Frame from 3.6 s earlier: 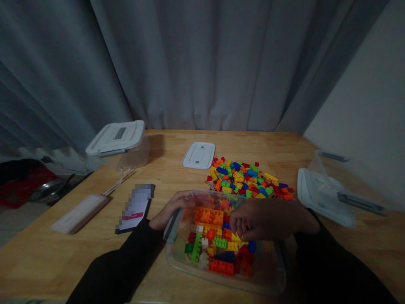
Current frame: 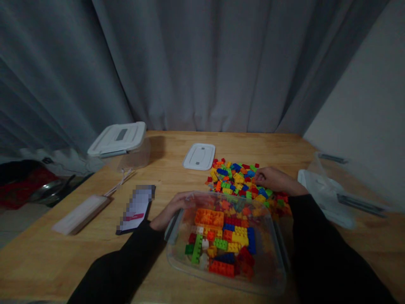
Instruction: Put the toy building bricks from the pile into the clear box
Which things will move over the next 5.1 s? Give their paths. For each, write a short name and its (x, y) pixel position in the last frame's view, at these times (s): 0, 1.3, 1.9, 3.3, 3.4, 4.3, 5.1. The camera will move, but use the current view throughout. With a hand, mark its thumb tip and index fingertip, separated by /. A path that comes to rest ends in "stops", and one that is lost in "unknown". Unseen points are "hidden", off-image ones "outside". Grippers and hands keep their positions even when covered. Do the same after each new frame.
right hand: (258, 181)/(259, 184) (224, 251)/(223, 252) (230, 248)/(230, 255) (252, 167)/(249, 168) (258, 166)/(255, 168) (259, 180)/(253, 177) (259, 181)/(253, 178)

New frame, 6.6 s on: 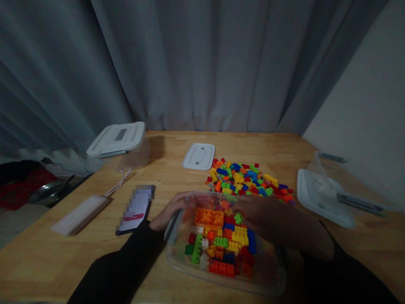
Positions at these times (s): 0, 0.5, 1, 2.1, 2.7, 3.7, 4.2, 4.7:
right hand: (245, 216)/(229, 214) (242, 217)/(234, 223) (244, 222)/(240, 227) (248, 230)/(243, 234) (241, 227)/(244, 231) (273, 170)/(272, 173) (275, 177)/(272, 178) (274, 178)/(271, 177)

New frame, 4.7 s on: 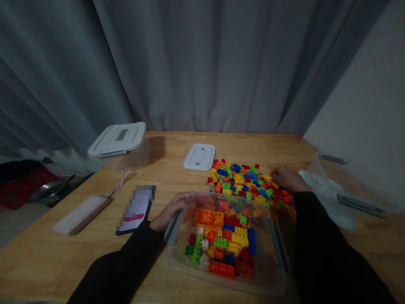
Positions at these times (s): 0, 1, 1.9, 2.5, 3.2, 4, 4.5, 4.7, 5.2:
long yellow brick: (268, 178) (269, 178) (269, 178) (267, 175) (268, 174) (268, 173) (258, 166) (250, 175) (237, 222)
right hand: (275, 179)/(271, 178) (276, 179)/(271, 179) (276, 179)/(270, 178) (275, 178)/(269, 176) (274, 179)/(269, 170) (275, 176)/(270, 167) (265, 170)/(261, 159) (259, 177)/(253, 167) (249, 219)/(237, 219)

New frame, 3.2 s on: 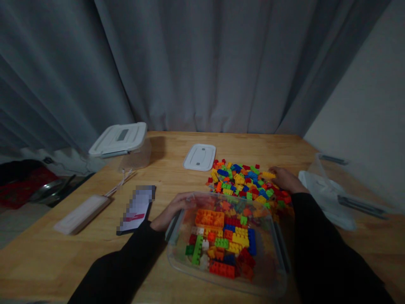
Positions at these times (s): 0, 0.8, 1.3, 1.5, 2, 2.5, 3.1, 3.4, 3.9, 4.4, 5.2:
long yellow brick: (268, 175) (268, 173) (259, 166) (251, 175) (237, 223) (243, 231) stops
right hand: (274, 179)/(270, 170) (276, 176)/(271, 167) (266, 170)/(262, 160) (260, 178)/(254, 168) (250, 220)/(237, 220) (247, 219)/(241, 223) (241, 229)/(241, 235) (236, 231)/(240, 234) (267, 164)/(265, 166) (279, 176)/(276, 177) (280, 190)/(277, 188)

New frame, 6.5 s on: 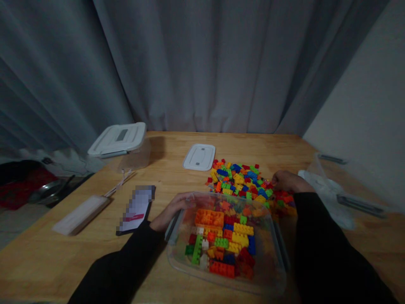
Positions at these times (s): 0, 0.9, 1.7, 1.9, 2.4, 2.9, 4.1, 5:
dark red brick: (270, 187) (269, 186) (270, 185) (270, 184) (269, 183) (268, 182) (248, 211) (239, 229)
right hand: (277, 190)/(274, 187) (277, 186)/(276, 188) (277, 186)/(277, 189) (277, 185)/(278, 189) (277, 184)/(270, 178) (272, 183)/(268, 180) (244, 202)/(244, 200) (240, 230)/(240, 229)

